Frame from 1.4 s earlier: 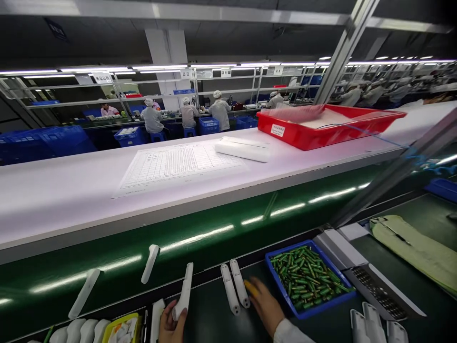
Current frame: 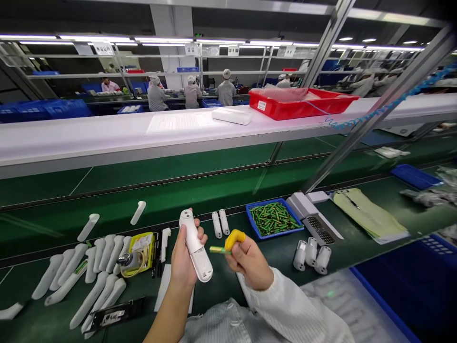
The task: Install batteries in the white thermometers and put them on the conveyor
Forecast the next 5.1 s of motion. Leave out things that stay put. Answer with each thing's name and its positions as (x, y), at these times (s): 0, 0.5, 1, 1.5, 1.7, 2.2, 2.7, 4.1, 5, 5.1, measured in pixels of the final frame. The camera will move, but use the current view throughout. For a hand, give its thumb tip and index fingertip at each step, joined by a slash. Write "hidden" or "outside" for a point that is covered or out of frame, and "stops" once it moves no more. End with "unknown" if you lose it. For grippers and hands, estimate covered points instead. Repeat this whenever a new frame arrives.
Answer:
white thermometer: (195, 245) (186, 250) (184, 254) (183, 255) (182, 253) (194, 256) (188, 253) (208, 235) (187, 200) (185, 198)
pair of green batteries: (218, 250) (206, 275) (200, 270) (216, 270) (213, 258) (205, 272) (202, 266) hidden hidden hidden
left hand: (187, 223)/(190, 211) (177, 230)/(182, 220) (172, 234)/(181, 230) (167, 236)/(177, 234) (167, 235)/(178, 233) (184, 235)/(193, 237) (177, 236)/(186, 235) (205, 230)/(208, 222) (193, 201)/(189, 198) (192, 201)/(187, 196)
right hand: (233, 245)/(227, 249) (210, 284)/(213, 289) (202, 282)/(204, 287) (210, 257)/(209, 265) (214, 263)/(211, 250) (200, 265)/(204, 265) (200, 261)/(200, 266) (219, 242)/(214, 239) (262, 221)/(263, 217) (262, 221)/(262, 218)

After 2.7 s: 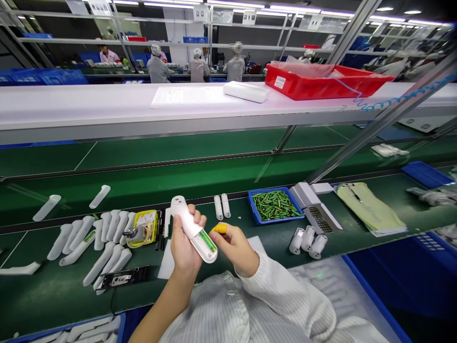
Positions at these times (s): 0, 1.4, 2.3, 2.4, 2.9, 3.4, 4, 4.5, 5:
white thermometer: (193, 229) (213, 215) (189, 182) (188, 180) (174, 185) stops
white thermometer: (218, 207) (218, 207) (218, 207) (218, 207) (213, 209) (197, 215) (196, 233) (194, 232) (191, 228)
pair of green batteries: hidden hidden hidden hidden hidden (243, 208) (209, 246) (233, 247) hidden
left hand: (183, 212)/(192, 212) (211, 209)/(213, 202) (196, 184)/(193, 180) (195, 184)/(191, 179) (215, 224)/(217, 221) (187, 197)/(191, 191) (183, 205)/(193, 198) (173, 205)/(184, 199) (169, 204)/(179, 200)
right hand: (205, 237)/(204, 242) (225, 221)/(219, 218) (263, 206)/(264, 203) (263, 207)/(264, 204) (263, 197)/(264, 196) (249, 203)/(247, 207) (205, 256)/(214, 253) (230, 230)/(231, 228) (198, 259)/(203, 233)

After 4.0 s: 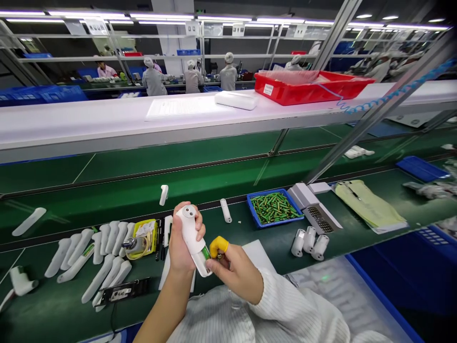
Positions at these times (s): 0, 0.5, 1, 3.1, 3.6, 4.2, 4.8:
white thermometer: (193, 240) (191, 240) (189, 235) (176, 193) stops
white thermometer: (226, 211) (226, 211) (226, 211) (226, 209) (206, 208) (193, 227) (196, 233)
pair of green batteries: (206, 253) (230, 252) hidden hidden hidden hidden hidden
pair of green batteries: hidden hidden hidden hidden (250, 213) (212, 248) (229, 235)
left hand: (177, 213)/(188, 206) (168, 214)/(179, 207) (165, 213)/(175, 208) (230, 222)/(232, 216) (199, 208)/(194, 200) (181, 204)/(191, 193) (180, 211)/(189, 206)
right hand: (203, 264)/(212, 260) (225, 235)/(228, 234) (195, 267)/(199, 240) (259, 203)/(261, 203) (247, 200)/(249, 206) (206, 259)/(208, 249) (232, 226)/(230, 221)

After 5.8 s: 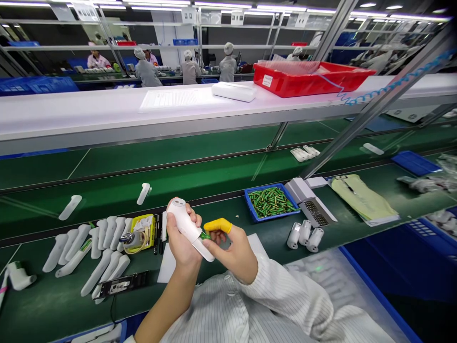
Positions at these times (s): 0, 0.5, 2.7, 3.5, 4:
white thermometer: (189, 229) (201, 211) (128, 185) stops
white thermometer: (293, 235) (293, 235) (296, 234) (224, 223) (201, 229)
pair of green batteries: hidden hidden (290, 209) (242, 233) (228, 231)
left hand: (171, 210)/(179, 202) (188, 202)/(195, 192) (302, 237)/(296, 239) (212, 197)/(224, 190) (182, 204)/(196, 201)
right hand: (205, 242)/(204, 232) (213, 231)/(209, 218) (290, 206)/(291, 207) (254, 243)/(247, 243) (228, 231)/(228, 225)

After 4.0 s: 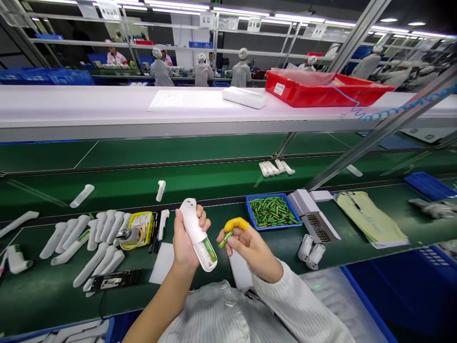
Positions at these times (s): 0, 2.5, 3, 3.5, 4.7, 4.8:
white thermometer: (197, 233) (191, 168) stops
white thermometer: (264, 169) (264, 169) (264, 169) (231, 175) (224, 210) (224, 210)
white thermometer: (268, 169) (268, 169) (268, 169) (236, 176) (231, 209) (231, 209)
white thermometer: (273, 168) hidden hidden (236, 204) (238, 209) (238, 209)
white thermometer: (280, 166) (280, 166) (280, 166) (280, 166) (226, 190) (224, 195)
white thermometer: (287, 168) (287, 168) (287, 168) (287, 168) (240, 142) (231, 154)
left hand: (181, 206)/(195, 204) (224, 187)/(223, 176) unknown

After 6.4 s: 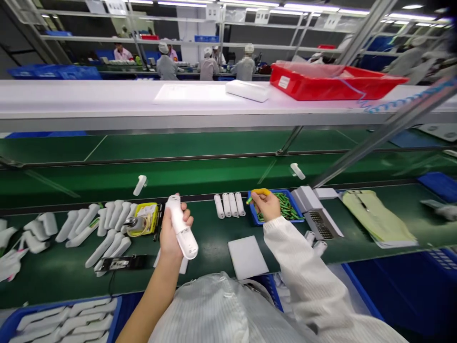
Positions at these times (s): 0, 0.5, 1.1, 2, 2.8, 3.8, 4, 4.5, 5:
white thermometer: (181, 227) (178, 227) (171, 227) (167, 218) (191, 220) (198, 182) (189, 185) stops
white thermometer: (298, 171) (298, 171) (298, 171) (298, 171) (298, 171) (298, 171) (298, 171) (250, 169) (232, 187)
pair of green batteries: (252, 203) (199, 247) (183, 244) (173, 229) hidden hidden hidden hidden hidden
pair of green batteries: hidden hidden hidden hidden hidden hidden hidden (275, 199) (264, 207)
left hand: (170, 207)/(177, 196) (161, 204)/(169, 193) (151, 208)/(166, 207) (145, 206)/(159, 209) (177, 215)/(189, 203) (211, 184)/(207, 176) (234, 182)/(235, 177) (245, 178)/(242, 178) (220, 199)/(221, 200)
right hand: (249, 191)/(250, 194) (200, 248)/(197, 252) (175, 256)/(185, 247) (175, 242)/(173, 230) (199, 219)/(191, 224) (271, 206)/(272, 203) (270, 206)/(270, 205) (273, 197)/(272, 197) (263, 197)/(261, 202)

